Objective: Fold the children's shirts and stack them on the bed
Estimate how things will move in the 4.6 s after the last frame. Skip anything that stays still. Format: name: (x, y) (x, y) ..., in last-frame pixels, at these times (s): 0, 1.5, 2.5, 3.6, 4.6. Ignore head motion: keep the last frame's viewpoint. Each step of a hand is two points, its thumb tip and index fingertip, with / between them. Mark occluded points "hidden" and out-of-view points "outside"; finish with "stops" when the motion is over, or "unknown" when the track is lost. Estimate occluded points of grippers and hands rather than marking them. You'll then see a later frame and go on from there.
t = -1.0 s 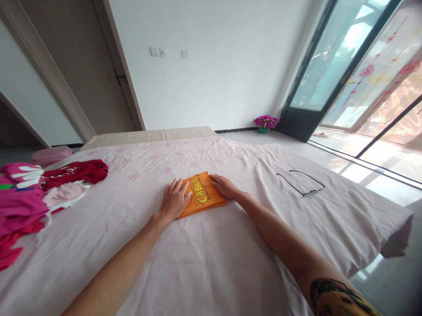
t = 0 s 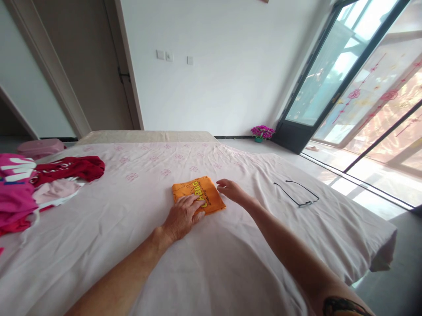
orange shirt with yellow lettering: (198, 195) (192, 193) (216, 163) (201, 168) (201, 168)
magenta T-shirt with green and white lettering: (15, 190) (15, 190) (15, 190) (15, 190) outside
left hand: (203, 213)/(205, 203) (148, 194)/(152, 187) (156, 192)/(160, 187) (141, 191)/(145, 182) outside
right hand: (219, 190)/(216, 185) (203, 182)/(202, 181) (224, 157)/(226, 155) (191, 193)/(193, 182) (192, 191)/(192, 183)

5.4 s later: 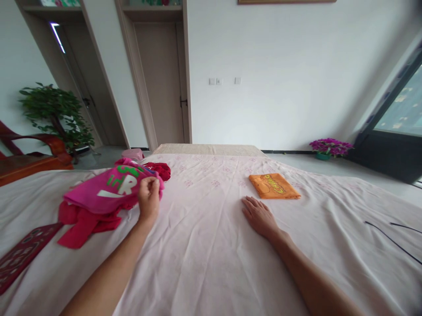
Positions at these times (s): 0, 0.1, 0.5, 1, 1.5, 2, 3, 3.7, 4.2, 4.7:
magenta T-shirt with green and white lettering: (112, 189) (149, 192) (197, 212) (201, 212) (206, 215) (212, 213) (221, 200) (198, 201) (200, 212) (201, 212)
left hand: (155, 181)/(156, 181) (183, 190)/(185, 189) (179, 197)/(176, 190) (180, 195)/(180, 192) (209, 229)/(221, 222) (200, 213)/(200, 206) (174, 195)/(178, 188) (160, 148)/(151, 147) (173, 231)/(177, 221) (151, 242)/(165, 242)
right hand: (245, 208)/(242, 200) (245, 209)/(242, 201) (245, 209)/(243, 201) (246, 209)/(241, 203) (241, 208)/(232, 204) (261, 197)/(258, 199) (303, 176)/(303, 167) (270, 159)/(275, 148) (257, 219)/(252, 214) (272, 220)/(267, 219)

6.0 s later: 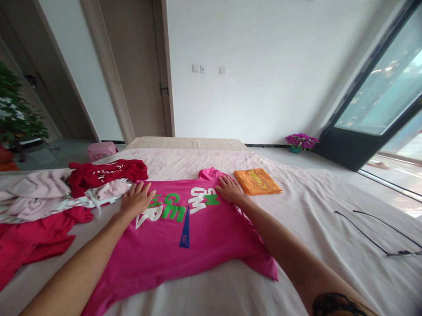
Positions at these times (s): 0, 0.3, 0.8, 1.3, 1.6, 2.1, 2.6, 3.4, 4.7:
magenta T-shirt with green and white lettering: (181, 230) (181, 230) (183, 224) (181, 220) stops
left hand: (153, 192)/(149, 184) (147, 188)/(147, 183) (140, 173)/(137, 175) (161, 197)/(159, 187) (148, 202)/(149, 193) (157, 239)/(160, 221) (157, 240)/(160, 221) (158, 240)/(161, 222) (143, 239)/(144, 218)
right hand: (216, 187)/(220, 179) (227, 179)/(228, 178) (227, 167)/(226, 168) (212, 198)/(209, 187) (238, 197)/(238, 193) (262, 260)/(252, 233) (276, 243)/(270, 234) (265, 273)/(269, 284) (261, 219)/(259, 206)

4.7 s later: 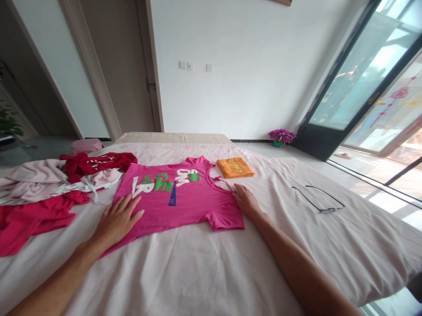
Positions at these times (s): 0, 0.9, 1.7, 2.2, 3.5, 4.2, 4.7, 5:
magenta T-shirt with green and white lettering: (171, 198) (172, 199) (171, 198) (171, 200) (168, 188) (168, 189) (172, 194) (172, 194)
left hand: (138, 213)/(138, 198) (141, 211)/(143, 200) (140, 211)/(143, 200) (138, 215)/(140, 204) (124, 190)/(123, 185) (119, 212)/(127, 212) (151, 208)/(157, 197) (149, 211)/(154, 196)
right hand: (234, 193)/(234, 184) (232, 204)/(230, 204) (246, 221)/(234, 219) (241, 222)/(231, 218) (214, 166)/(213, 166) (227, 189)/(222, 193) (202, 192)/(197, 182) (201, 188)/(200, 178)

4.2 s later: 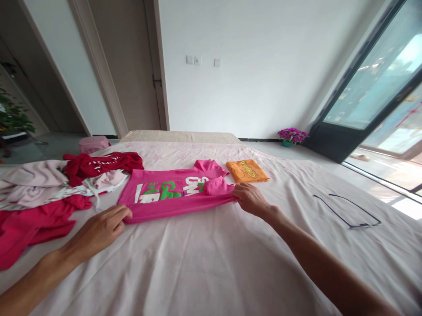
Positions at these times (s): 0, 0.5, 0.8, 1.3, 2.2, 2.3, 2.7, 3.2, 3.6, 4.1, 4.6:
magenta T-shirt with green and white lettering: (175, 195) (179, 201) (179, 201) (179, 201) (179, 205) stops
left hand: (121, 222)/(130, 222) (156, 218)/(163, 205) (154, 221)/(159, 202) (155, 220)/(160, 203) (152, 211)/(157, 200) (146, 198)/(151, 195) (140, 177)/(142, 171) (128, 193)/(130, 190) (121, 200)/(124, 198) (117, 208)/(121, 205) (114, 212)/(127, 212)
right hand: (241, 198)/(235, 202) (213, 201)/(207, 189) (212, 196)/(210, 183) (211, 193)/(207, 189) (212, 164)/(209, 163) (215, 164)/(210, 162) (219, 181)/(212, 172) (231, 187)/(227, 186) (230, 186)/(229, 187) (233, 191)/(231, 190) (245, 192)/(236, 190)

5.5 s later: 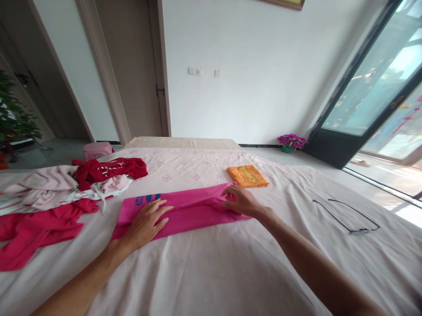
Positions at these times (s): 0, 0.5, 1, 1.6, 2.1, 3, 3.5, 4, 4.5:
magenta T-shirt with green and white lettering: (185, 211) (185, 213) (183, 213) (183, 213) (183, 213) (187, 214) (208, 209) stops
left hand: (165, 218)/(173, 208) (164, 218)/(169, 212) (166, 218)/(171, 205) (162, 224)/(168, 208) (127, 213)/(124, 215) (144, 206)/(145, 197) (201, 195)/(195, 191) (201, 192)/(199, 193) (187, 197)/(181, 191)
right hand: (226, 201)/(224, 196) (229, 207)/(228, 211) (223, 198)/(221, 188) (212, 212)/(209, 197) (213, 211)/(209, 196) (213, 210)/(210, 197) (214, 209)/(210, 197) (220, 200)/(217, 191) (216, 209)/(209, 200)

